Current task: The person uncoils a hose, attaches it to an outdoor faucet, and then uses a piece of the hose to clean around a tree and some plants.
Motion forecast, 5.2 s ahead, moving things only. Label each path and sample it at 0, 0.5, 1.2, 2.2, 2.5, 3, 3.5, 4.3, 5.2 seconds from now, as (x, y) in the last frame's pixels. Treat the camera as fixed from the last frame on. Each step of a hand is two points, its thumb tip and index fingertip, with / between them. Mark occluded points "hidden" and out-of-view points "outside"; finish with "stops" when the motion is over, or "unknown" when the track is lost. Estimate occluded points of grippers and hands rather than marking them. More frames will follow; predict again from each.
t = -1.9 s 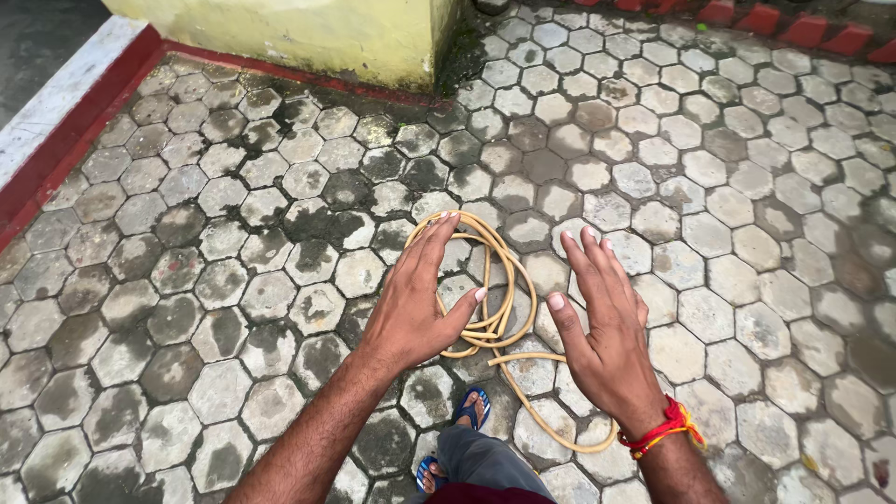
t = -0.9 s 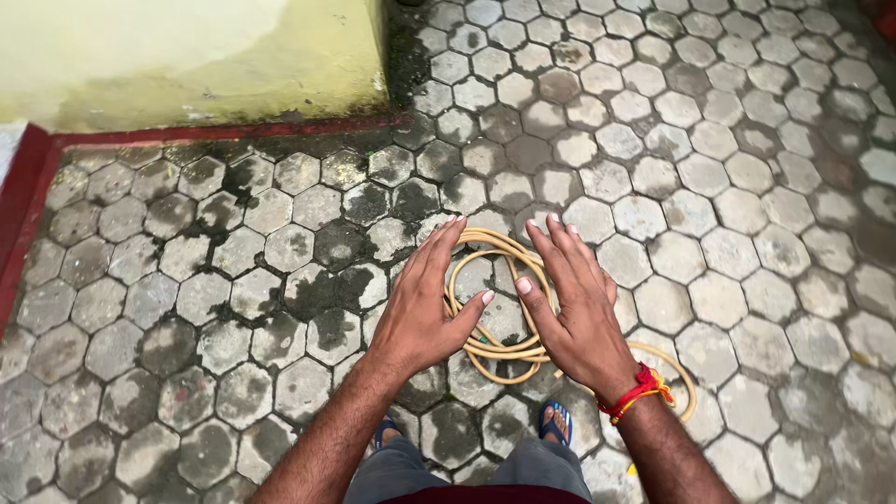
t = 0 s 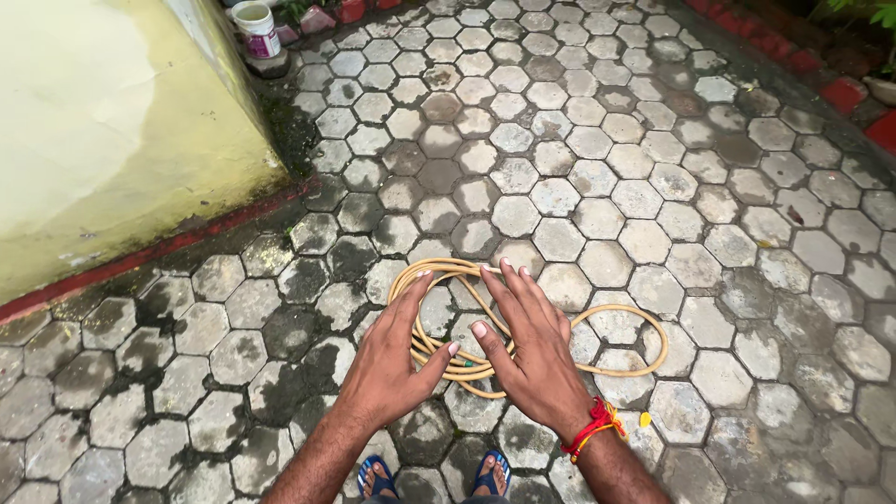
tan garden hose with green connector: (469, 322) (469, 322) (469, 322) (469, 322) (469, 322) (487, 317) (492, 315) (478, 309) (488, 312)
left hand: (449, 349)/(426, 272) (403, 337)/(393, 279) (428, 327)/(414, 292) (425, 336)/(419, 315) (424, 345)/(418, 326) (410, 358)/(421, 344) (411, 356)/(419, 345) (421, 341)/(409, 334) (418, 310)/(424, 314)
right hand: (479, 329)/(487, 272) (429, 323)/(448, 282) (443, 316)/(454, 293) (439, 333)/(441, 317) (445, 343)/(441, 328) (439, 379)/(441, 354) (450, 378)/(448, 358) (471, 334)/(473, 320) (475, 380)/(475, 369)

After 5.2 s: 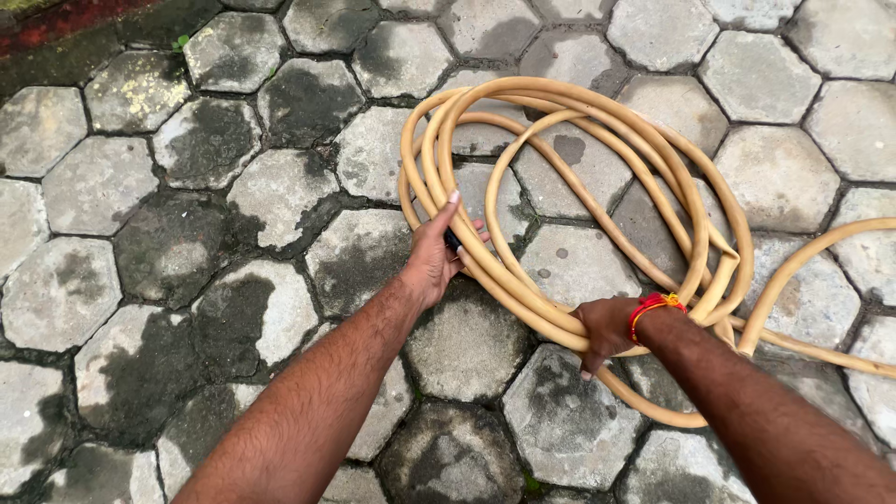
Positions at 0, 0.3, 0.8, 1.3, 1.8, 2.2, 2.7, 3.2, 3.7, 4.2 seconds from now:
tan garden hose with green connector: (595, 224) (584, 212) (543, 230) (552, 234) hidden hidden hidden hidden hidden hidden
left hand: (452, 197)/(463, 213) (490, 228)/(485, 222) (485, 253)/(479, 246) (458, 165)/(466, 174) outside unknown
right hand: (592, 382)/(581, 349) (524, 265)/(520, 243) (520, 157)/(504, 173) (544, 79)/(554, 36) outside unknown

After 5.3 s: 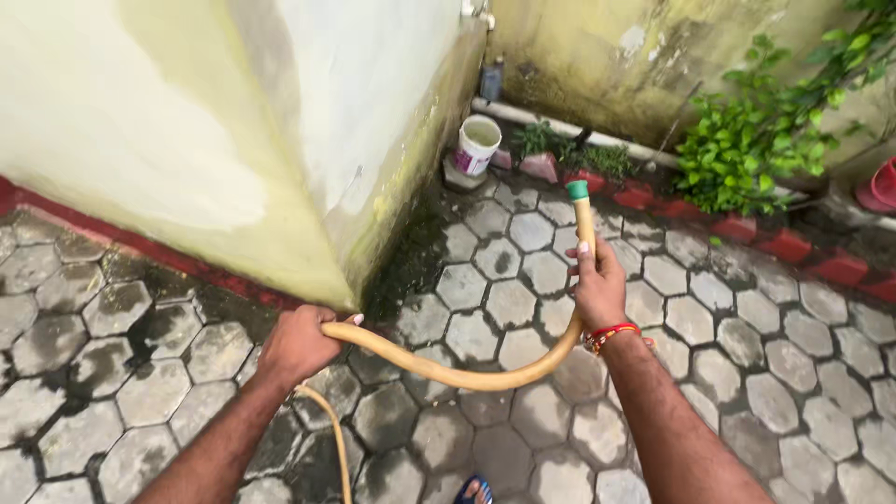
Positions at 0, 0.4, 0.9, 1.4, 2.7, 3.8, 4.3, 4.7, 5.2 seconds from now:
tan garden hose with green connector: (448, 377) (511, 275) (555, 166) (565, 82) (491, 98) (493, 80) (488, 81) (494, 66) (496, 77)
left hand: (357, 322)/(335, 332) (416, 231)/(407, 239) (514, 136)/(502, 152) (551, 74)/(542, 86) (478, 131)/(471, 129) (482, 16)/(482, 2) (484, 18)/(480, 3) stops
right hand: (575, 240)/(576, 227) (639, 150)/(636, 143) (673, 37)/(664, 51) outside (504, 22)/(500, 24) (484, 37)/(480, 40) stops

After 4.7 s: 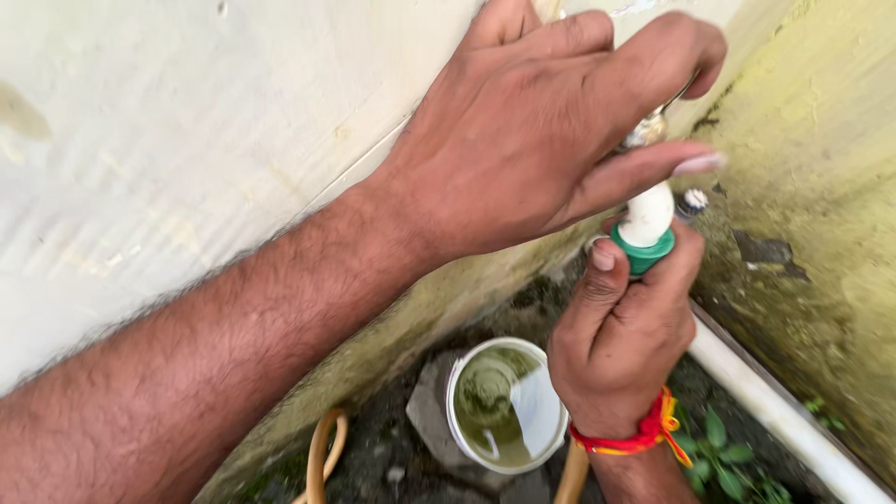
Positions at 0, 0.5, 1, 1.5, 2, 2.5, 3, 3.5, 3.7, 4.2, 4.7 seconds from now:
tan garden hose with green connector: (574, 469) (576, 482) (579, 443) (575, 403) (583, 430) (595, 489) (639, 281) (620, 479) (605, 439) (579, 413) (563, 414)
left hand: (692, 162)/(679, 78) (674, 126)/(675, 101) (686, 131)/(682, 93) (674, 126)/(673, 97) (658, 122)/(657, 81) (604, 238)/(628, 163) (609, 242)/(614, 171) (613, 237)/(615, 164) (614, 233)/(618, 163) (618, 228)/(616, 175) (628, 243)/(737, 141)
right hand: (610, 241)/(633, 226) (601, 244)/(619, 242) (586, 218)/(614, 232) (583, 242)/(589, 259) (596, 251)/(585, 232) (611, 270)/(642, 224) (603, 246)/(658, 222) (581, 214)/(631, 237) (574, 214)/(608, 230) (551, 254)/(613, 272) (591, 262)/(605, 236)

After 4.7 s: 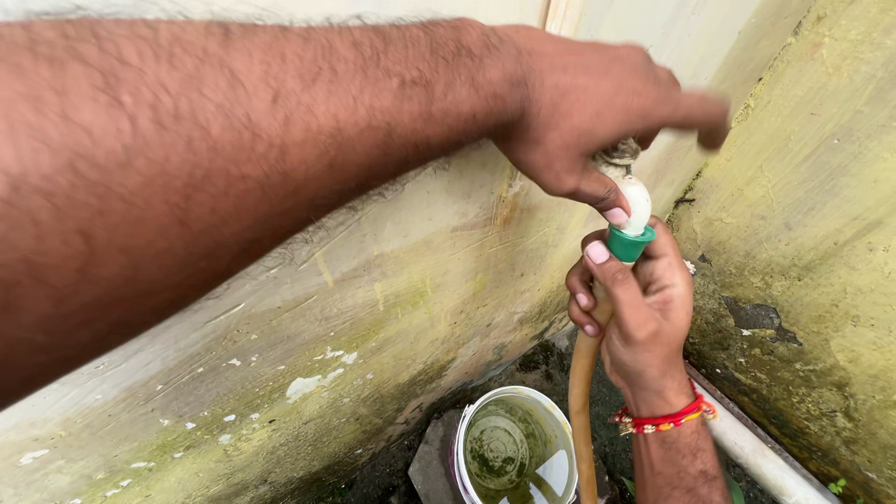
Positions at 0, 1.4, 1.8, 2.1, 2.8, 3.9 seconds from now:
tan garden hose with green connector: (581, 385) (618, 250) (608, 371) (612, 367) (571, 358) (590, 329)
left hand: (625, 222)/(694, 152) (703, 141)/(644, 168) (699, 138)/(634, 171) (699, 137)/(629, 172) (703, 134)/(647, 174) (696, 135)/(643, 172)
right hand: (598, 250)/(608, 232) (601, 202)/(620, 215) (600, 216)/(603, 243) (577, 232)/(597, 268) (562, 244)/(601, 249) (584, 251)/(584, 238)

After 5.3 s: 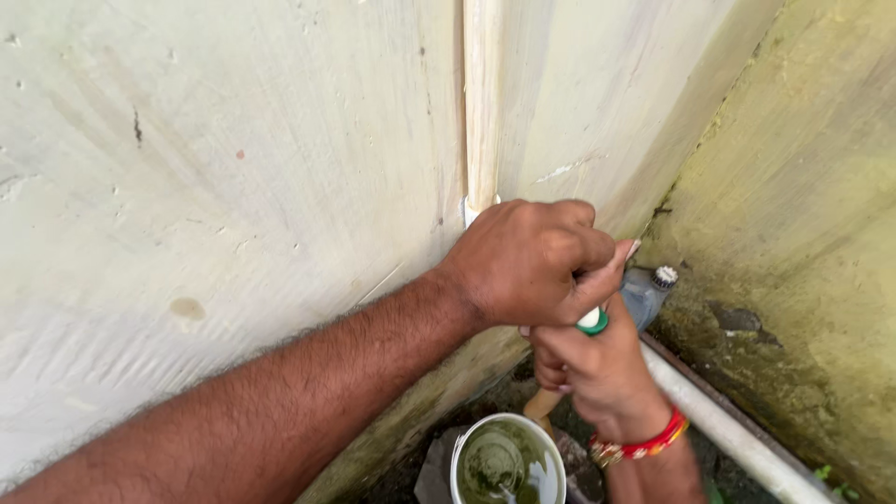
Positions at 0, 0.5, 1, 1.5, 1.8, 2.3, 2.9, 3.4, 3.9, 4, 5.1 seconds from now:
tan garden hose with green connector: (542, 403) (535, 407) (516, 424) (565, 349) (530, 428) (532, 419) (516, 440) (517, 460) (533, 461) (541, 461) (548, 441)
left hand: (628, 244)/(596, 265) (624, 259)/(582, 272) (622, 249)/(576, 268) (620, 249)/(582, 263) (620, 244)/(586, 258) (619, 242)/(582, 261) (627, 254)/(577, 264) (591, 253)/(541, 216) (584, 243)/(518, 248) (579, 241)/(517, 253) (582, 238)/(523, 257)
right hand: (534, 321)/(542, 309) (532, 351)/(565, 347) (551, 359)/(552, 318) (542, 301)/(546, 328) (543, 296)/(546, 341) (548, 325)/(576, 338) (545, 344)/(551, 313) (541, 335)/(559, 314) (547, 318)/(568, 325) (550, 318)/(567, 331) (592, 322)/(542, 330)

